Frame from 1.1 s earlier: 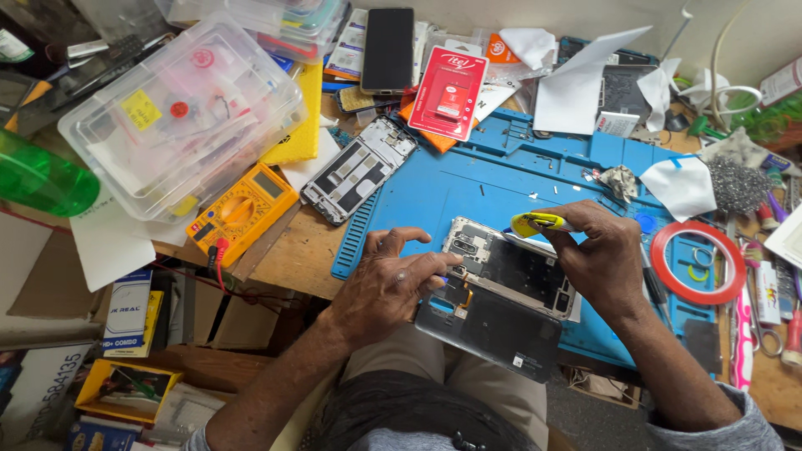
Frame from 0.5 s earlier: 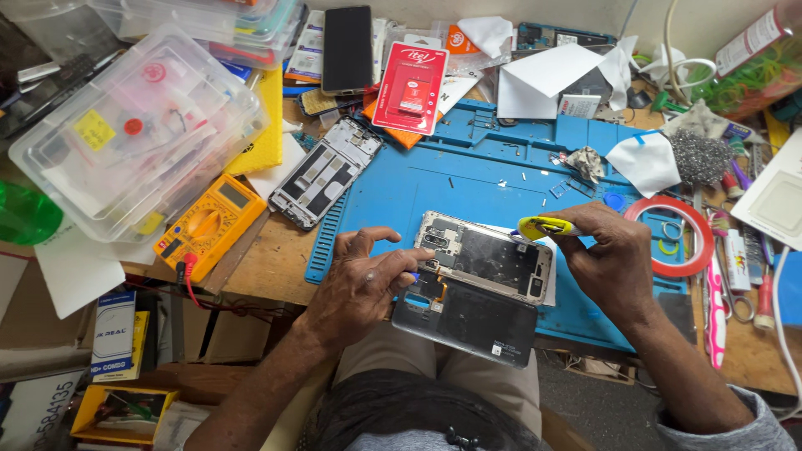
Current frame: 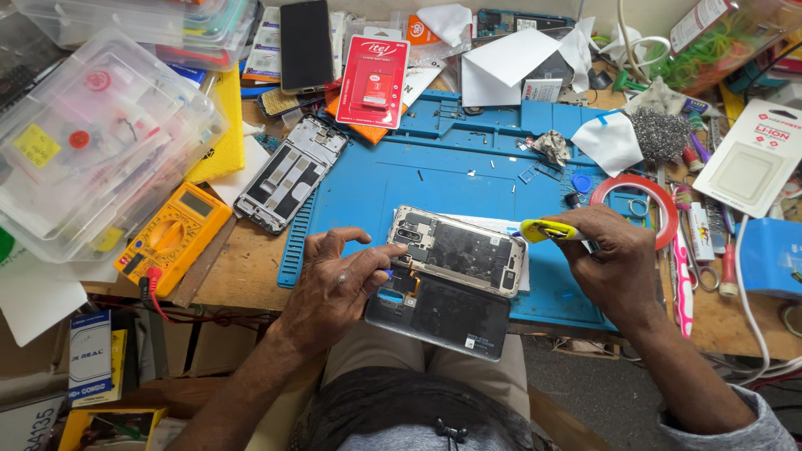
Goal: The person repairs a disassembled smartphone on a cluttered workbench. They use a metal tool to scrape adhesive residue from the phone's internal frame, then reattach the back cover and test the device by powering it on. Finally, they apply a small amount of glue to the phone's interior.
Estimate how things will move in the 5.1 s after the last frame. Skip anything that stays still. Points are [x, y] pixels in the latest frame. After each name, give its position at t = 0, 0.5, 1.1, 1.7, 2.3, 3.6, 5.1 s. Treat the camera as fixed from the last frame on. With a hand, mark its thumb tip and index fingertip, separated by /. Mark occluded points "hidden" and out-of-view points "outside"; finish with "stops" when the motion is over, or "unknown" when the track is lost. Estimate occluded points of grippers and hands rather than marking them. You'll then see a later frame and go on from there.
yellow glue tube: [549, 231] [560, 248] [543, 294] [543, 323] [479, 246] [418, 239] [456, 245]
small blue glue cap: [387, 273] [386, 273] [386, 277] [388, 278] [325, 246] [314, 240] [323, 242]
left hand: [393, 276]/[393, 267] [392, 278]/[391, 270] [390, 281]/[398, 258] [390, 284]/[400, 252] [319, 243]/[333, 242] [303, 238]/[319, 236] [313, 240]/[329, 240]
right hand: [552, 233]/[547, 218] [563, 251]/[557, 234] [575, 304]/[546, 279] [565, 325]/[542, 306] [478, 250]/[482, 238] [432, 242]/[417, 222] [454, 248]/[455, 231]

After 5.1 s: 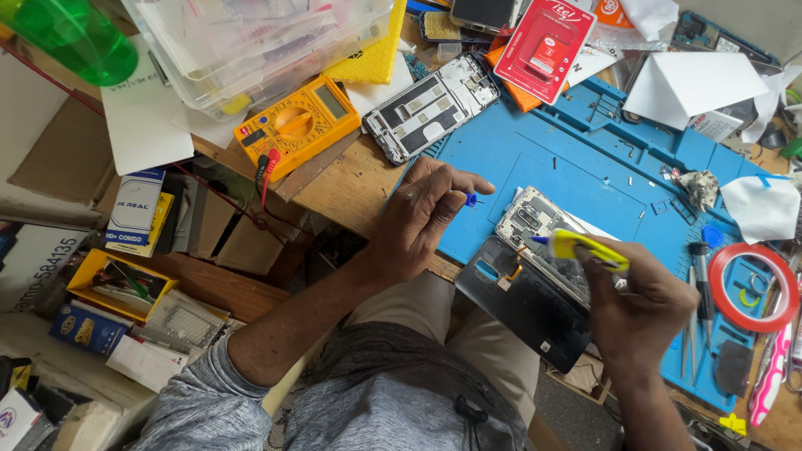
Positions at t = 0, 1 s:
yellow glue tube: [586, 249] [779, 342]
black phone back cover: [523, 302] [552, 308]
small blue glue cap: [471, 198] [501, 263]
left hand: [467, 192]/[473, 198] [501, 278]/[510, 278]
right hand: [583, 252]/[592, 235] [743, 349]/[756, 339]

